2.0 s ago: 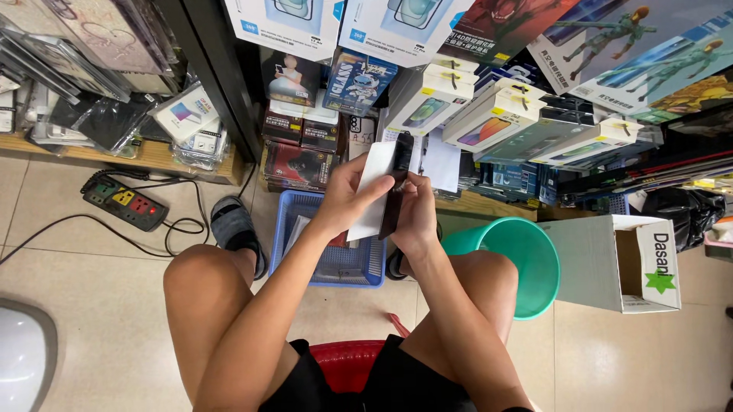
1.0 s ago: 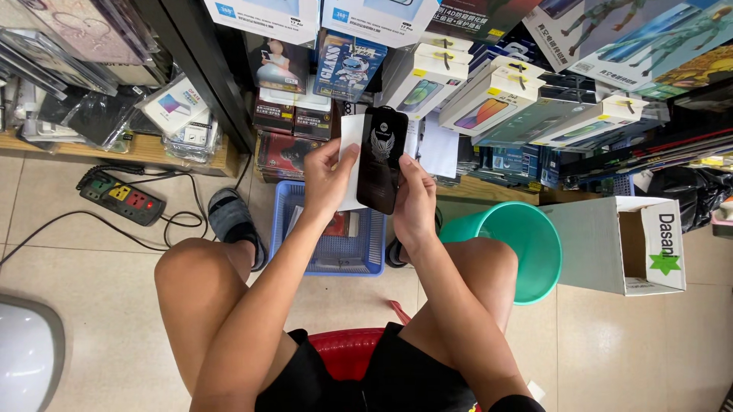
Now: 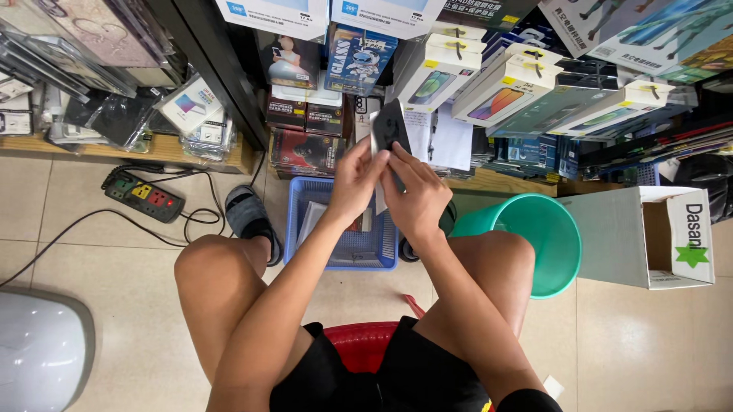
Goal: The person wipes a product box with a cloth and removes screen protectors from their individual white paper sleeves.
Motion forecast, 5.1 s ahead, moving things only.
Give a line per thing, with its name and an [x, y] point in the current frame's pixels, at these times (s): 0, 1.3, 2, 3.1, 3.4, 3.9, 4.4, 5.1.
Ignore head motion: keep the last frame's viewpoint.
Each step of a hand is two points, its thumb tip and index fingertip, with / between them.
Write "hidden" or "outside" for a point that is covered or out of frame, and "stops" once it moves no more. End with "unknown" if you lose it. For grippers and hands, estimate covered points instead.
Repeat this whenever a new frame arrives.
black glass screen protector: [391, 135] [384, 153] [391, 145] [459, 128] [433, 133] [412, 155] hidden hidden
white paper sleeve: [377, 166] [354, 141] [364, 153] [388, 185] [391, 187] [387, 190] [348, 164] [307, 149]
left hand: [386, 152]/[388, 128] [369, 139]/[368, 132] [380, 150]/[371, 131] [395, 169]/[392, 185] [397, 171]/[395, 184] [395, 169]/[393, 182] [331, 155]/[328, 150] [281, 170]/[280, 174]
right hand: [384, 160]/[385, 157] [404, 155]/[410, 139] [369, 174]/[407, 134] [469, 139]/[469, 133] [443, 145]/[435, 154] [456, 140]/[418, 147] [462, 137]/[430, 133] [451, 136]/[431, 147]

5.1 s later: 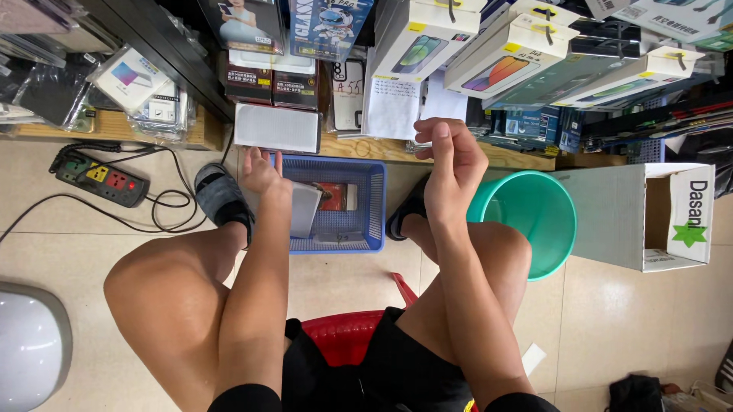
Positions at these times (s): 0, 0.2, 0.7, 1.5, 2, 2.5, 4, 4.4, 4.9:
white paper sleeve: hidden hidden [304, 205] [306, 202] [334, 204] [397, 165] [380, 206] [378, 229] [348, 161]
black glass screen protector: hidden hidden hidden hidden hidden hidden [413, 142] [429, 148] [450, 133]
left hand: [252, 148]/[252, 152] [260, 144]/[261, 145] [303, 195]/[298, 199] [306, 212]/[292, 205] [323, 201]/[322, 203] [378, 159]/[375, 145] [392, 203]/[387, 193] [391, 222]/[388, 219] [335, 146]/[341, 155]
right hand: [442, 124]/[418, 136] [436, 124]/[415, 142] [442, 126]/[420, 143] [426, 124]/[408, 140] [423, 126]/[404, 139] [456, 116]/[466, 99] [434, 126]/[422, 135] [448, 188]/[407, 132] [496, 119]/[460, 89]

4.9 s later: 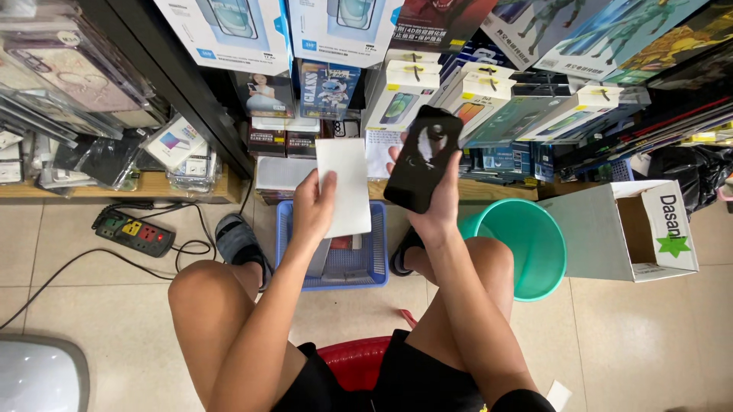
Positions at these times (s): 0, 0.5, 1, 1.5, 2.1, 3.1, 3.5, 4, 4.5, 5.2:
white paper sleeve: [344, 187] [340, 184] [342, 197] [329, 181] [334, 175] [334, 177] [358, 190] [334, 192] [308, 175] [318, 181]
black glass screen protector: [423, 159] [365, 189] [364, 200] [360, 187] [365, 187] [358, 196] [369, 166] [351, 185] [345, 185] [350, 179]
left hand: [333, 175]/[339, 183] [347, 173]/[352, 186] [359, 185]/[358, 191] [348, 170]/[350, 179] [343, 172]/[349, 169] [333, 172]/[346, 183] [343, 173]/[356, 174] [327, 172]/[342, 166] [320, 156]/[325, 168] [328, 158]/[335, 169]
right hand: [455, 145]/[425, 126] [388, 156]/[377, 174] [375, 167]/[368, 183] [382, 159]/[368, 173] [387, 169]/[379, 178] [374, 180]/[370, 183] [380, 169]/[386, 176] [363, 181]/[354, 176] [357, 185]/[363, 174] [367, 178]/[371, 169]

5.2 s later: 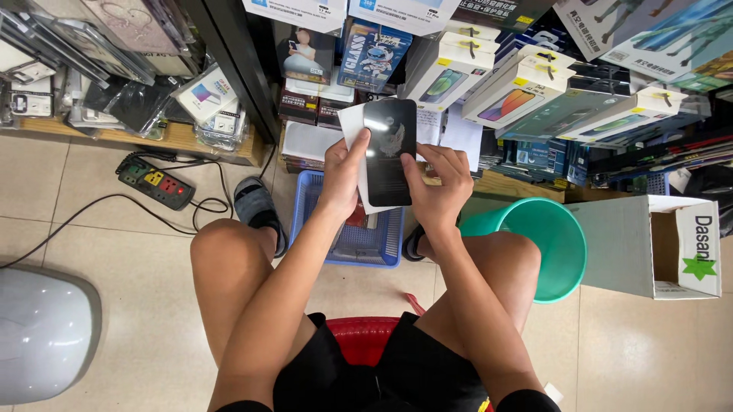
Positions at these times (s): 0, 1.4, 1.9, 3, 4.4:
white paper sleeve: [356, 151] [373, 157] [383, 166] [394, 175] [391, 182]
black glass screen protector: [389, 153] [400, 146] [482, 127] [474, 127] hidden
left hand: [370, 128]/[375, 140] [403, 150]/[389, 157] [392, 160]/[385, 171] [400, 172]/[396, 174] [393, 155]/[395, 156]
right hand: [408, 154]/[414, 146] [374, 178]/[415, 139] [489, 137]/[493, 121] [482, 134]/[486, 131] [443, 144]/[429, 130]

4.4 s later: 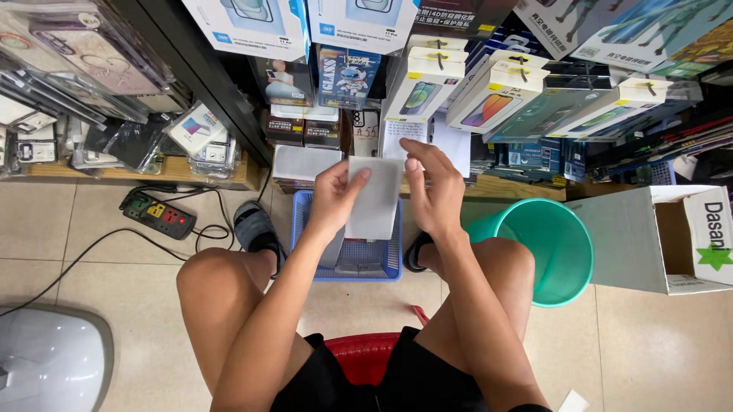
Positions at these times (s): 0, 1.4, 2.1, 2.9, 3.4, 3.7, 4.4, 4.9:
white paper sleeve: [373, 198] [306, 164] stops
white paper sleeve: hidden hidden [339, 238] [339, 237] [347, 237] [380, 230] [391, 172] [395, 163]
left hand: [372, 171]/[374, 171] [282, 195]/[292, 200] [327, 238]/[321, 232] [338, 241]/[326, 233] [337, 241]/[336, 242] [375, 229]/[369, 213] [380, 199]/[373, 187] [370, 187]/[362, 167]
right hand: [414, 158]/[401, 145] [379, 175]/[376, 176] [377, 159]/[375, 160] [397, 159]/[396, 163] [398, 164]/[398, 170] [413, 172]/[411, 172] [403, 169]/[400, 172] [408, 163]/[403, 166]

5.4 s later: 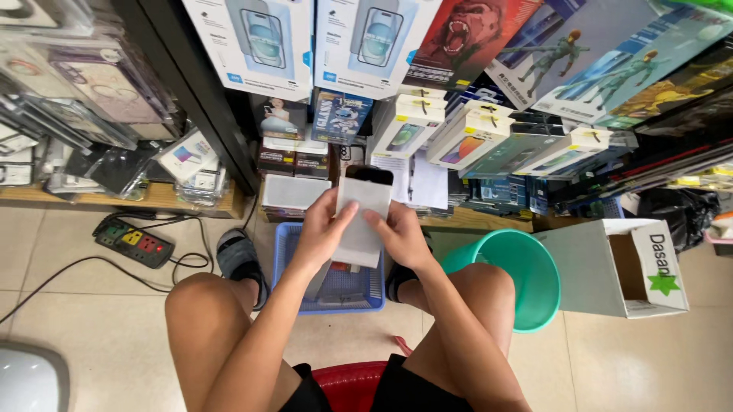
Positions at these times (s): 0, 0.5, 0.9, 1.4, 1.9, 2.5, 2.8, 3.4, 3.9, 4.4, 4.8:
white paper sleeve: [361, 222] [363, 238] [375, 254] [360, 259] [349, 219] [340, 215] [347, 217] [350, 220] [334, 203] [342, 206] [343, 207]
black glass screen protector: [369, 174] [380, 197] [410, 195] [441, 180] [379, 204] [367, 210] [370, 215] [371, 217] [362, 204] [365, 208] [360, 210]
left hand: [359, 205]/[357, 190] [372, 218]/[373, 216] [388, 229]/[389, 230] [376, 234]/[377, 233] [339, 197]/[346, 201] [353, 204]/[355, 201] [365, 211]/[363, 205] [363, 216]/[362, 211] [339, 192]/[346, 190] [338, 198]/[348, 192] [343, 194]/[353, 185]
right hand: [368, 212]/[366, 217] [395, 189]/[388, 201] [440, 176]/[423, 177] [475, 170]/[442, 152] [402, 183]/[394, 200] [386, 178]/[378, 197] [390, 193]/[374, 202] [389, 190]/[376, 201] [388, 193]/[383, 224] [386, 191]/[381, 227] [372, 195]/[374, 228]

